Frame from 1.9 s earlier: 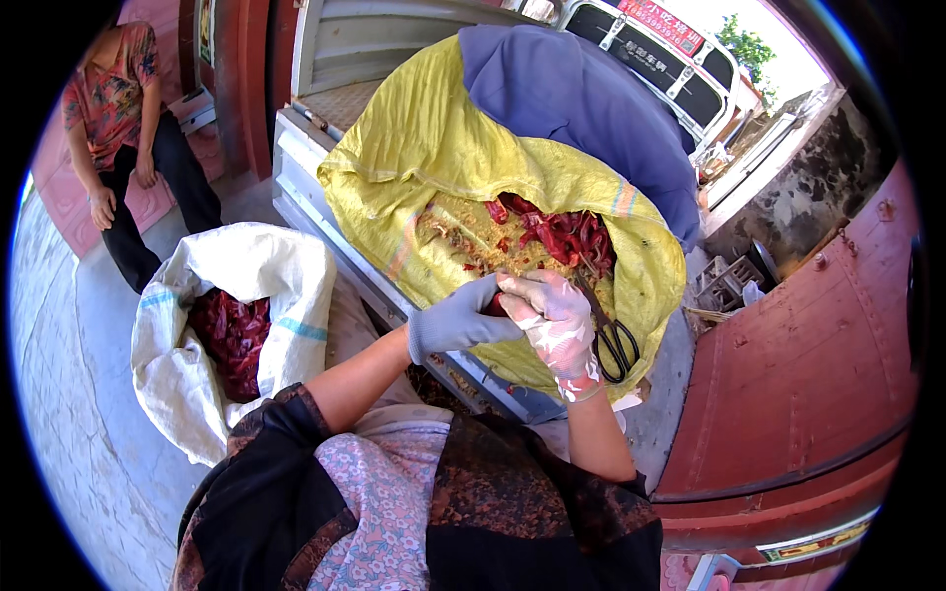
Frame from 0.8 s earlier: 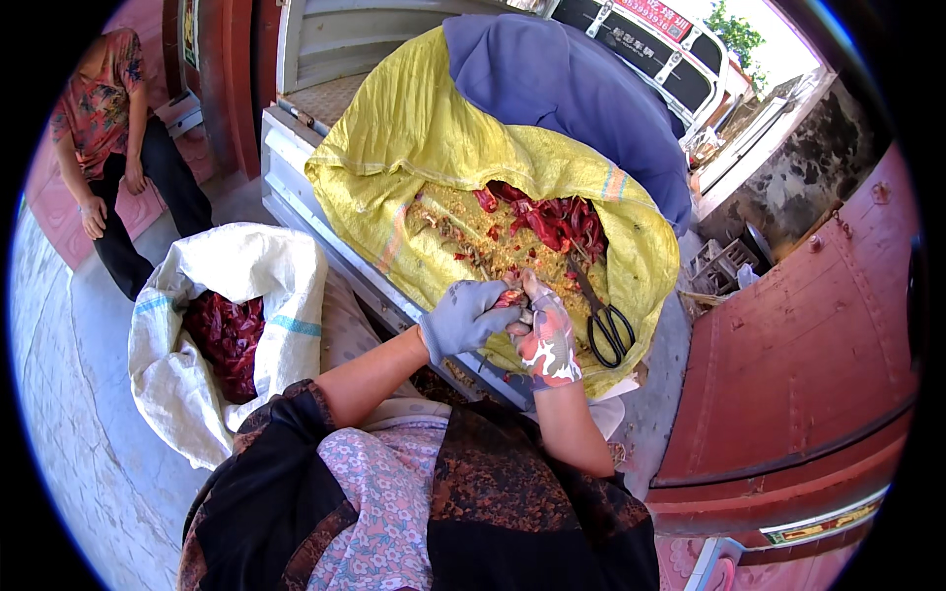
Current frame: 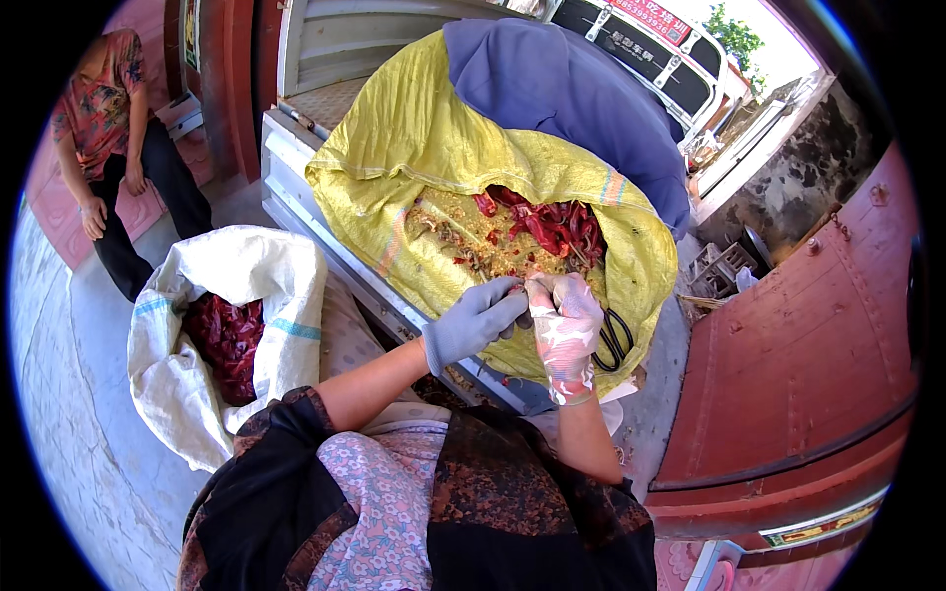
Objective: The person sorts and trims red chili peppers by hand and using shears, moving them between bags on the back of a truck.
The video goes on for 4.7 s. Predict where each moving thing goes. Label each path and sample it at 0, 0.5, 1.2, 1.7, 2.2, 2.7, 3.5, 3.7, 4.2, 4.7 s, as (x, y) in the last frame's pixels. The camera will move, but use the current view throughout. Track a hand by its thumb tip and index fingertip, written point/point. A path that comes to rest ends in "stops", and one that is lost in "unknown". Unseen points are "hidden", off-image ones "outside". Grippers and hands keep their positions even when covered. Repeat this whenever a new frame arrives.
black-handled shears: (609, 331) (609, 331) (609, 331) (609, 331) (609, 331) (603, 319) (599, 311) (594, 307) (627, 324) (565, 373)
bunch of dried red chili peppers: (517, 291) (514, 298) (512, 297) (496, 276) (454, 273) (457, 262) (489, 283) (490, 286) (478, 277) (477, 278)
left hand: (526, 298)/(528, 308) (528, 315)/(522, 302) (514, 311)/(509, 323) (500, 287)/(511, 303) (477, 285)/(480, 279) (476, 271)/(483, 249) (498, 295)/(507, 290) (501, 298)/(510, 287) (485, 284)/(496, 274) (483, 291)/(497, 278)
right hand: (532, 285)/(539, 285) (527, 288)/(536, 291) (532, 277)/(528, 284) (545, 273)/(531, 272) (487, 209)/(500, 199) (533, 275)/(525, 253) (605, 326)/(606, 304) (615, 340)/(614, 320) (616, 349)/(612, 340) (587, 387)/(534, 415)

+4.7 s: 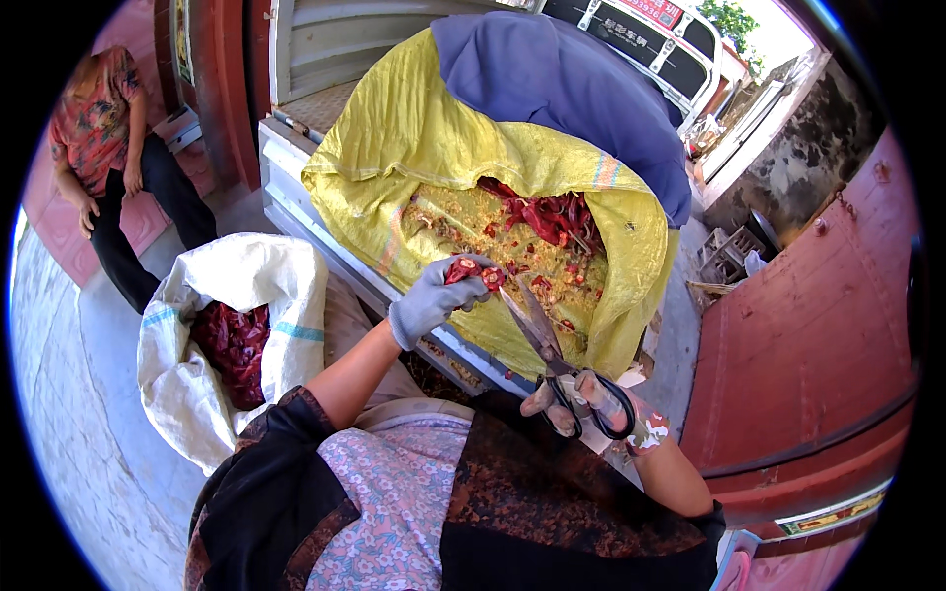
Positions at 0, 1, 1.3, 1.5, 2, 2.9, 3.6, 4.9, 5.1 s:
black-handled shears: (557, 365) (526, 345) (555, 315) (538, 328) (546, 317) (561, 319) (635, 323) (611, 304) (611, 304)
bunch of dried red chili peppers: (473, 273) (463, 267) (485, 293) (464, 258) (460, 270) (457, 288) (213, 321) hidden hidden
bunch of dried red chili peppers: hidden hidden hidden hidden hidden hidden hidden (572, 225) (555, 244)
left hand: (479, 286)/(493, 272) (479, 278)/(487, 263) (494, 302)/(504, 309) (472, 262)/(490, 266) (474, 282)/(460, 301) (469, 301)/(458, 312) (221, 323)/(218, 322) (442, 289)/(444, 257) (480, 285)/(484, 228)
right hand: (587, 379)/(536, 409) (585, 338)/(506, 385) (606, 321)/(550, 353) (528, 357)/(524, 342) (528, 353)/(574, 327) (544, 337)/(580, 340) (634, 334)/(648, 340) (612, 227)/(616, 224) (598, 239)/(598, 239)

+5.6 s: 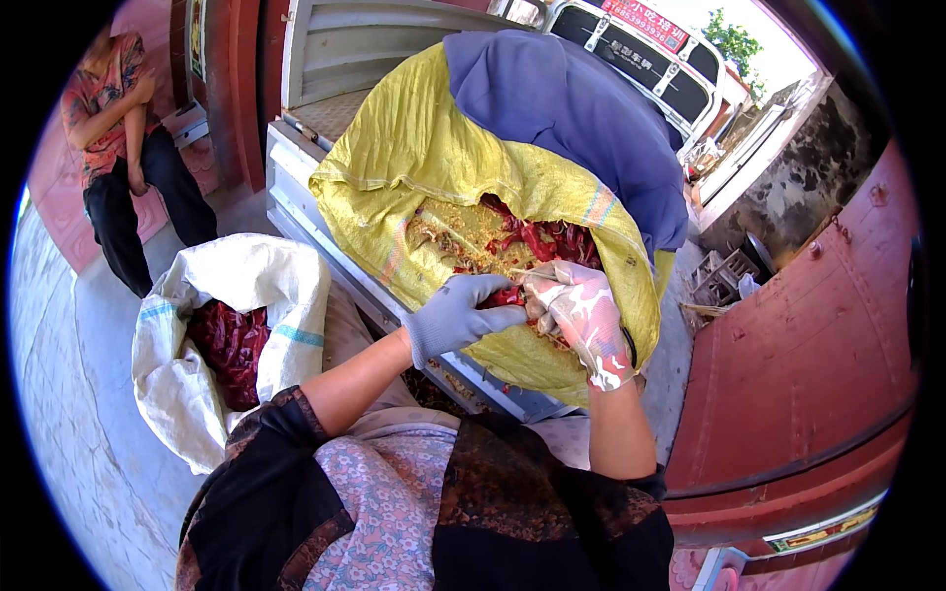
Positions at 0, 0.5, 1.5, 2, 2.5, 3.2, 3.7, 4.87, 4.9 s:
bunch of dried red chili peppers: (504, 297) (497, 304) (498, 297) (492, 304) (466, 294) (458, 290) (472, 301) (492, 300) (494, 299)
left hand: (524, 315)/(522, 301) (508, 316)/(517, 312) (502, 308)/(502, 318) (501, 308)/(505, 318) (480, 303)/(485, 300) (466, 260)/(484, 266) (484, 291)/(499, 285) (507, 316)/(511, 310) (508, 317)/(512, 310)
right hand: (529, 280)/(525, 284) (517, 284)/(513, 279) (519, 276)/(512, 278) (558, 272)/(540, 273) (550, 255)/(555, 244) (515, 286)/(530, 286) (507, 305)/(515, 299) (522, 282)/(515, 281) (524, 283)/(515, 282)

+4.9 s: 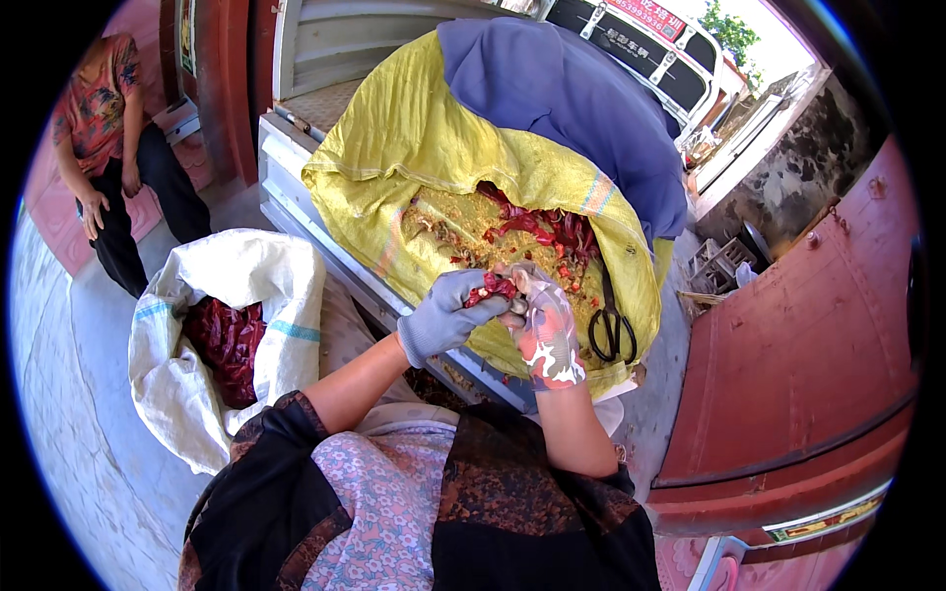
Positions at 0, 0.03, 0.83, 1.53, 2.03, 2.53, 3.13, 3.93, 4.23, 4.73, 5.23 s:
bunch of dried red chili peppers: (491, 290) (493, 289) (450, 279) (466, 296) (483, 297) (420, 269) (219, 308) hidden hidden hidden hidden
long-stemmed red chili pepper: hidden hidden hidden hidden hidden hidden hidden (569, 239) (523, 281) (509, 291) (511, 299)
left hand: (506, 306)/(510, 300) (507, 307)/(511, 300) (469, 289)/(476, 288) (482, 264)/(498, 283) (499, 306)/(514, 299) (422, 279)/(441, 263) (224, 310)/(216, 296) (488, 274)/(488, 212) (531, 296)/(532, 265) (520, 305)/(516, 306) (514, 309)/(506, 312)
right hand: (520, 271)/(513, 270) (523, 272)/(513, 271) (565, 246)/(565, 241) (545, 285)/(538, 263) (529, 304)/(529, 267) (560, 282)/(560, 264) (574, 247)/(577, 242) (605, 244)/(602, 238) (549, 287)/(548, 271) (524, 293)/(525, 272) (536, 291)/(525, 281)

